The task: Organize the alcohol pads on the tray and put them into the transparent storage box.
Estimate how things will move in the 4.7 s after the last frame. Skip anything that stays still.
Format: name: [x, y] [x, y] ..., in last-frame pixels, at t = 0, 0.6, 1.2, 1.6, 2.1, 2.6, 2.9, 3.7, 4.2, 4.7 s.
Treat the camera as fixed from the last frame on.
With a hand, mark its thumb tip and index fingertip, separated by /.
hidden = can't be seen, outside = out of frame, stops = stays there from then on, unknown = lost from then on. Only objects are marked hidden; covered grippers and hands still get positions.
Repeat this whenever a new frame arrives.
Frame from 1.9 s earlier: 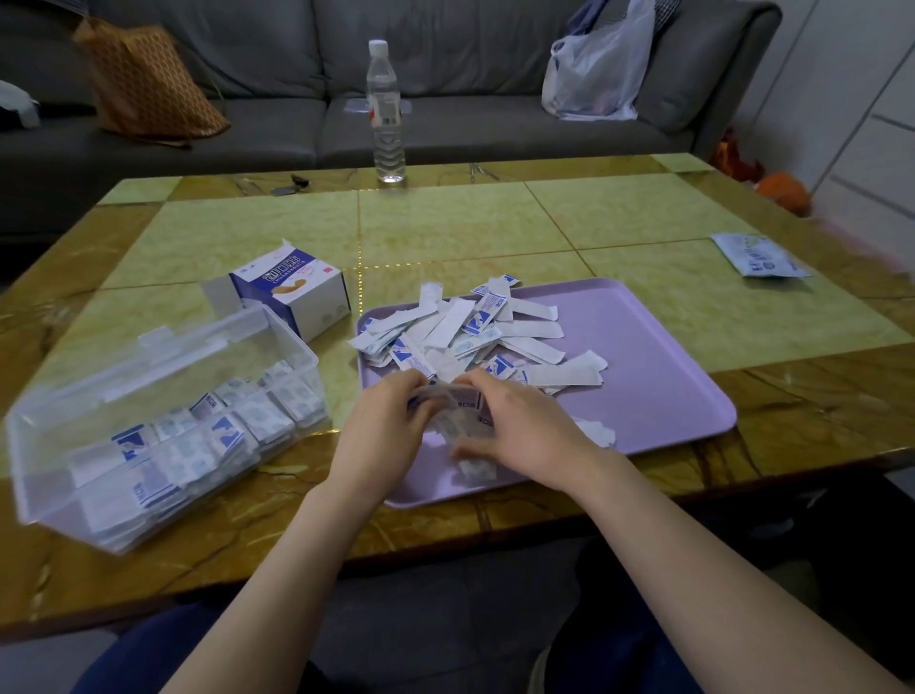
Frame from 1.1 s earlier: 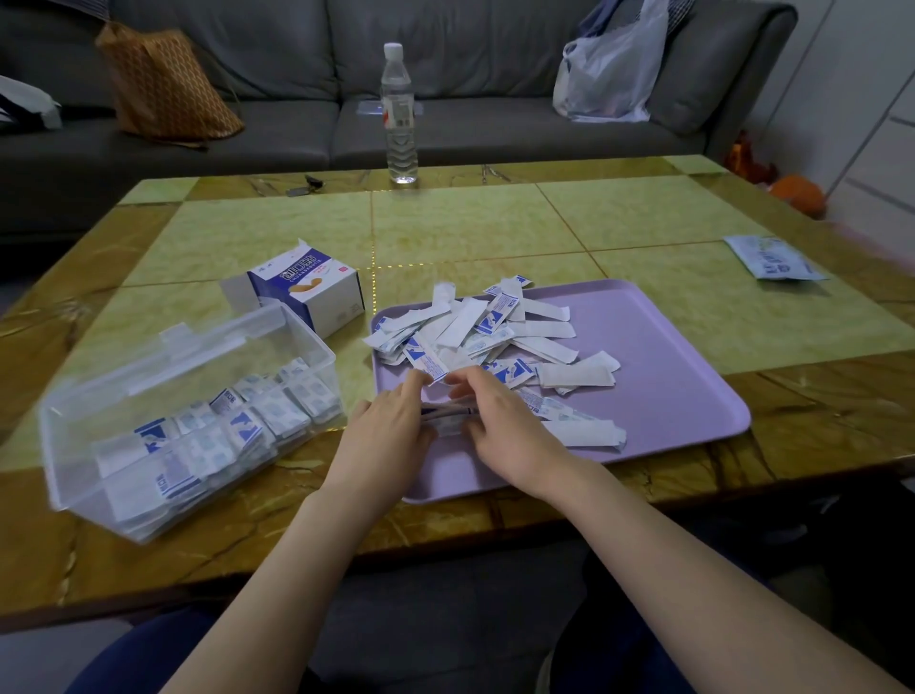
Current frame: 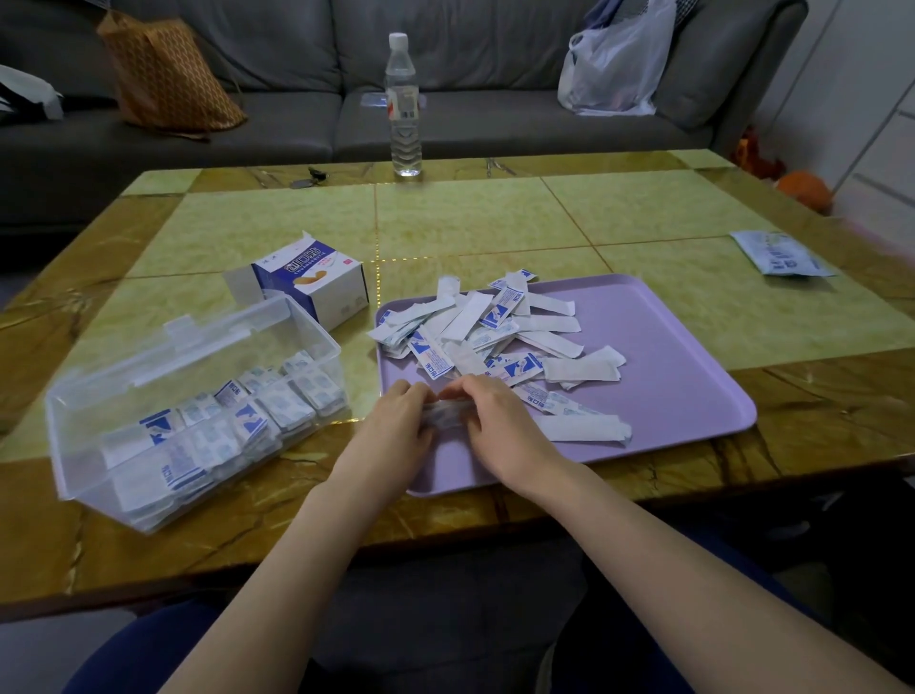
stack of wrapped pads: [449, 412] [455, 391] [397, 388] [352, 407] [244, 388] [233, 360] [259, 327] [298, 395] [297, 401] [314, 403]
left hand: [427, 419]/[431, 404] [430, 391]/[440, 390] [374, 378]/[383, 367] [295, 411]/[323, 385] [197, 366]/[200, 349] [189, 355]/[195, 320] [240, 390]/[244, 386] [205, 413]/[218, 411] [189, 421]/[200, 415] [187, 417]/[198, 418]
right hand: [471, 412]/[440, 387] [463, 394]/[451, 386] [415, 394]/[407, 399] [377, 407]/[365, 413] [251, 417]/[238, 388] [250, 379]/[232, 374] [254, 329]/[256, 322] [303, 420]/[290, 400] [230, 408]/[260, 385] [251, 388]/[257, 380]

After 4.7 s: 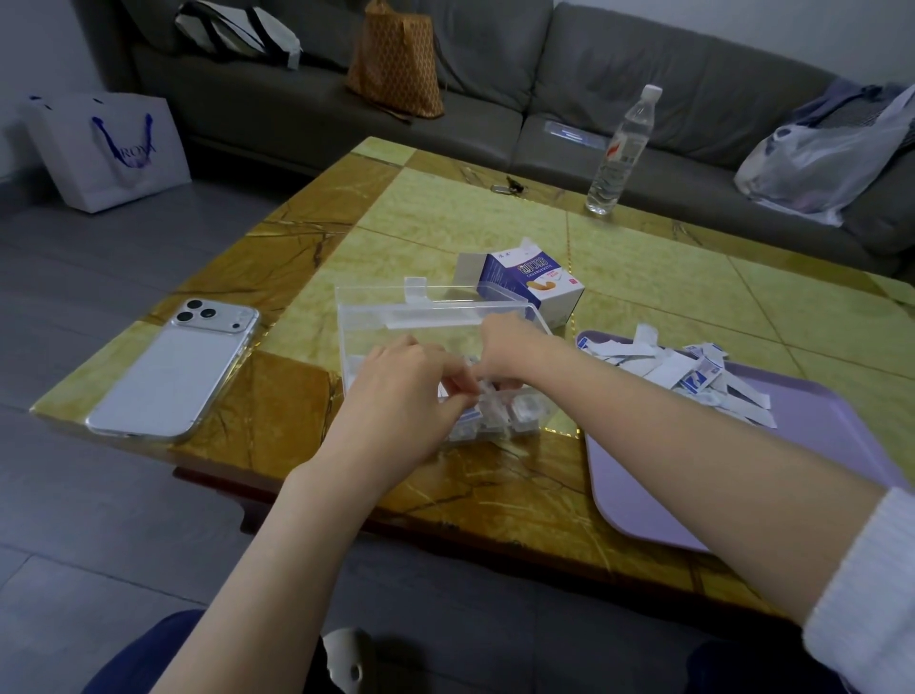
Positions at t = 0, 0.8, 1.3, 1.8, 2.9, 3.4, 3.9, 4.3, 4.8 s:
stack of wrapped pads: [520, 401] [514, 383] stops
stack of wrapped pads: hidden hidden hidden hidden hidden hidden hidden [653, 433] [670, 405]
left hand: [482, 381]/[489, 385] [608, 420]/[621, 418] [650, 432]/[651, 396] [672, 369]/[660, 349] [681, 400]/[671, 391] [682, 397]/[671, 387] [669, 380]/[664, 358] [653, 452]/[635, 414] [639, 406]/[642, 408]
right hand: [473, 366]/[487, 362] [640, 411]/[649, 375] [669, 417]/[668, 394] [706, 352]/[689, 342] [705, 354]/[692, 340] [702, 333]/[691, 347] [711, 374]/[694, 361] [664, 429]/[649, 400] [705, 404]/[693, 407]

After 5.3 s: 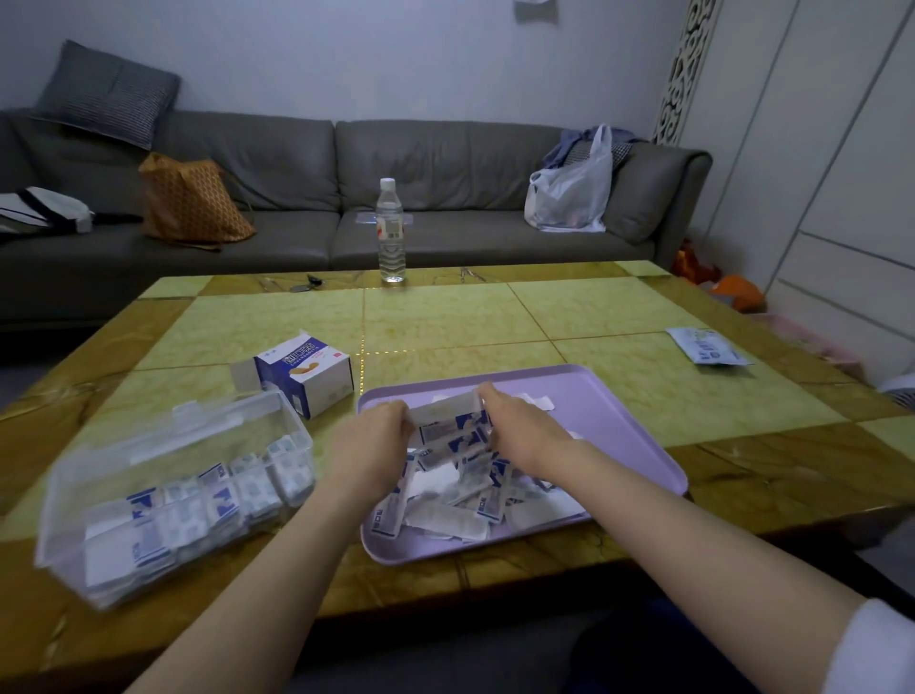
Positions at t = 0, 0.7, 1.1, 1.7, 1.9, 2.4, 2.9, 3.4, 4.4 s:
stack of wrapped pads: [449, 426] [442, 464] [439, 442] [432, 459] [435, 466] [430, 466] [437, 441] [430, 433] [302, 471]
left hand: [405, 414]/[405, 428] [423, 476]/[417, 466] [424, 446]/[427, 443] [422, 472]/[424, 446] [418, 464]/[422, 461] [410, 478]/[410, 466] [403, 450]/[413, 447] [399, 423]/[415, 414] [271, 450]/[295, 438]
right hand: [501, 429]/[478, 404] [469, 474]/[448, 437] [443, 440]/[433, 419] [453, 455]/[435, 427] [456, 466]/[432, 451] [453, 473]/[423, 448] [450, 439]/[439, 438] [446, 441]/[446, 440] [315, 463]/[310, 454]

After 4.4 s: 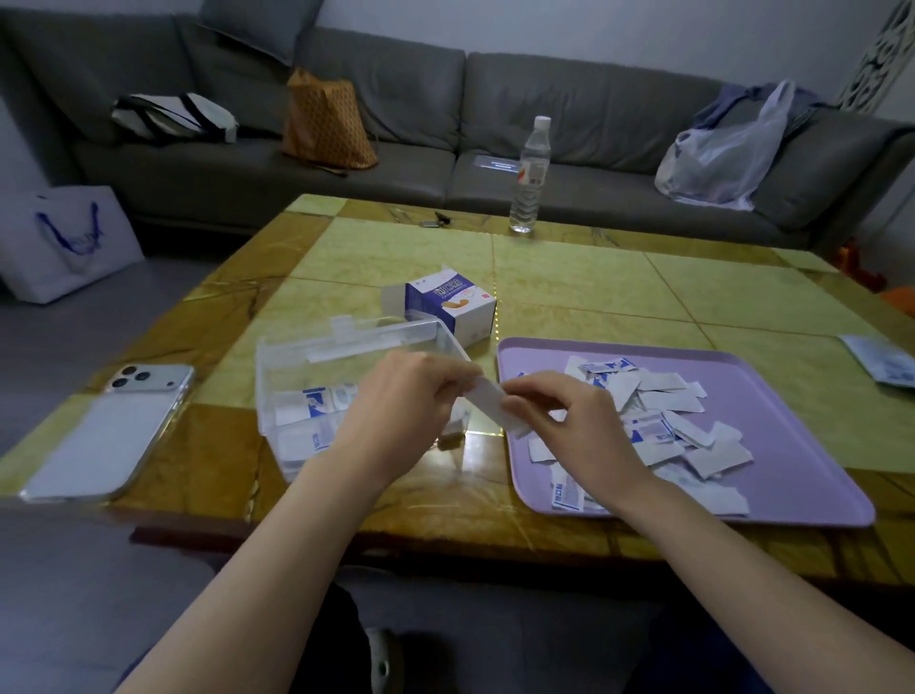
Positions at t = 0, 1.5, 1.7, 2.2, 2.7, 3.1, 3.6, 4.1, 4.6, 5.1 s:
stack of wrapped pads: [495, 403] [311, 411] [306, 414] [313, 418] [315, 418] stops
left hand: [463, 376]/[486, 370] [269, 387]/[257, 356] [269, 386]/[257, 355] [271, 388]/[256, 354] [270, 387]/[255, 353] [272, 389]/[257, 355] [260, 384]/[255, 357] [434, 403]/[447, 374] [538, 421]/[554, 386] [566, 405]/[549, 392]
right hand: [501, 398]/[493, 388] [316, 402]/[335, 410] [312, 398]/[333, 408] [325, 400]/[333, 401] [298, 415]/[329, 410] [309, 407]/[336, 387] [310, 370]/[335, 354] [516, 376]/[514, 368] [579, 418]/[568, 370] [568, 398]/[554, 384]

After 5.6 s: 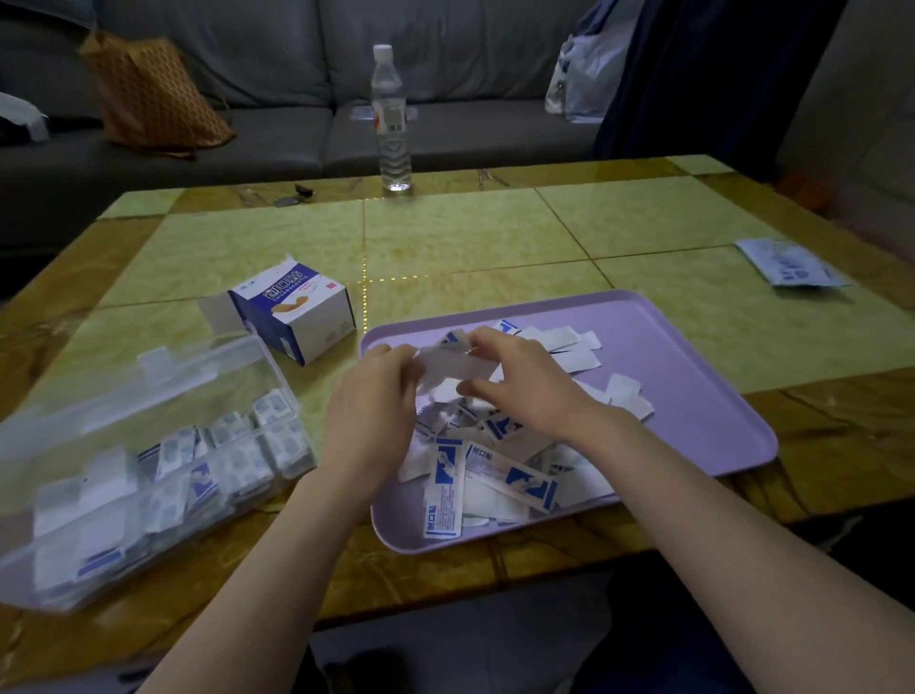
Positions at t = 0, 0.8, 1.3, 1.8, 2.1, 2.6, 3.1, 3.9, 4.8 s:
stack of wrapped pads: [455, 363] [441, 367] [443, 357] [422, 378] [434, 384] [432, 416] [437, 422] [440, 414] [436, 387]
left hand: [412, 355]/[416, 371] [415, 375]/[423, 381] [432, 370]/[420, 362] [418, 382]/[404, 346] [421, 388]/[428, 377] [419, 406]/[416, 400] [420, 427]/[418, 409] [433, 426]/[426, 404] [404, 381]/[417, 378]
right hand: [457, 382]/[456, 365] [450, 374]/[466, 396] [447, 363]/[446, 371] [421, 401]/[423, 364] [459, 389]/[452, 372] [460, 406]/[445, 395] [460, 413]/[436, 398] [461, 420]/[438, 397] [457, 385]/[449, 370]

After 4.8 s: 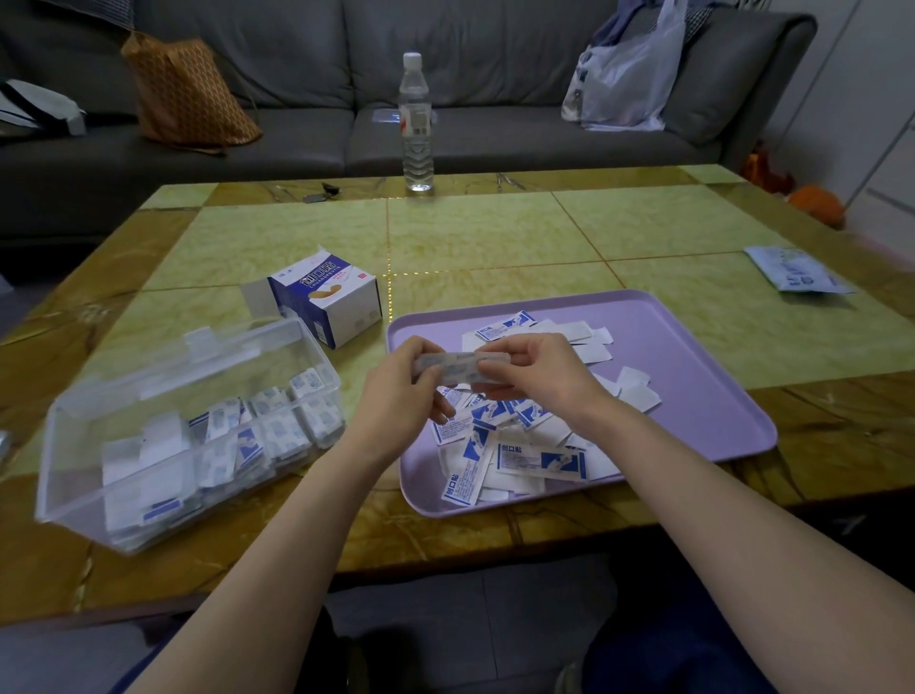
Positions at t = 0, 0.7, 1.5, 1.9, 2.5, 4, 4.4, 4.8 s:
stack of wrapped pads: [462, 368] [443, 371] [328, 386] [414, 395] [450, 422] [159, 399] [131, 455] [143, 460]
left hand: [431, 362]/[443, 360] [398, 366]/[410, 371] [352, 377]/[356, 363] [353, 415]/[361, 382] [411, 433]/[430, 426] [53, 435]/[48, 393] [44, 449]/[46, 415] [40, 453]/[45, 403]
right hand: [480, 368]/[472, 355] [466, 366]/[457, 350] [365, 412]/[342, 407] [439, 389]/[433, 383] [482, 425]/[443, 404] [169, 397]/[178, 391] [130, 465]/[157, 447] [132, 465]/[156, 447]

